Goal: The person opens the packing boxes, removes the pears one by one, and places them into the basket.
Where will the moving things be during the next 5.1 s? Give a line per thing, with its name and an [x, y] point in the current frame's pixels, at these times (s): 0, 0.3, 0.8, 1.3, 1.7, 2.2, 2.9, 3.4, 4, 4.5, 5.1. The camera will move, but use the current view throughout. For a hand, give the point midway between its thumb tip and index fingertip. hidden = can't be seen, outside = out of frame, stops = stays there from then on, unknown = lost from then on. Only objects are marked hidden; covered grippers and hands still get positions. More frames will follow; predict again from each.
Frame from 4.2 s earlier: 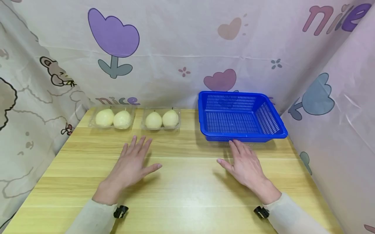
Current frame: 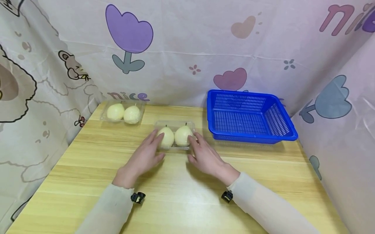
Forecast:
clear plastic clamshell box: [175, 135] [176, 138] [178, 143] [178, 147] stops
pale yellow pear: [183, 136] [185, 138] [187, 143] [186, 148] stops
pale yellow pear: [166, 137] [167, 139] [169, 145] [168, 149] [167, 150] [167, 147] stops
left hand: [159, 145] [160, 147] [161, 152] [159, 157] unknown
right hand: [185, 146] [186, 148] [189, 154] [190, 160] [189, 161] [189, 160] stops

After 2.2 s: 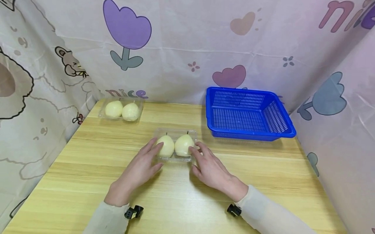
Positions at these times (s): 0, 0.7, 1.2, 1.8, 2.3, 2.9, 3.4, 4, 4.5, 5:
left hand: [157, 155] [158, 153] [158, 153] [156, 151] [155, 151] [158, 152] [158, 150] [149, 152] [169, 163] [175, 161]

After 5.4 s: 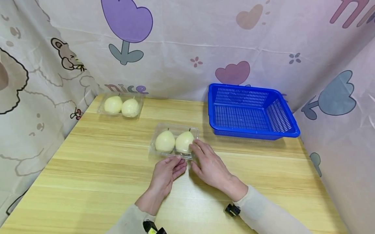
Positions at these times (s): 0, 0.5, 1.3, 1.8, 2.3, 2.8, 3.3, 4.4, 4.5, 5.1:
right hand: [188, 155] [193, 147] [197, 145] [195, 145] stops

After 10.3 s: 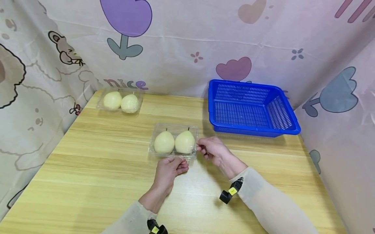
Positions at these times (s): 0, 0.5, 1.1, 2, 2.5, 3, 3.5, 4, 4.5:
clear plastic clamshell box: [175, 141] [174, 140] [176, 137] [177, 137] [177, 137] [177, 137] [178, 137] [183, 143] [186, 145]
left hand: [181, 161] [180, 162] [182, 163] [182, 163] [183, 167] [162, 144] [162, 142] [166, 150] unknown
right hand: [193, 145] [191, 136] [197, 126] [195, 122] [195, 125] [197, 131] [195, 134] [199, 139] [203, 141]

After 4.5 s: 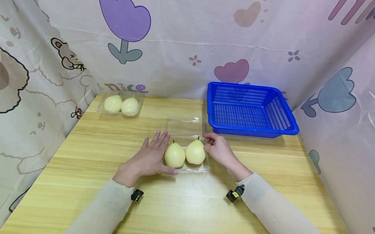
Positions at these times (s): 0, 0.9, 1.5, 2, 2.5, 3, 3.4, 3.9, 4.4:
right hand: [202, 142] [194, 147] [192, 156] [189, 158] [186, 156] [190, 159] [189, 159] [194, 148] [195, 148]

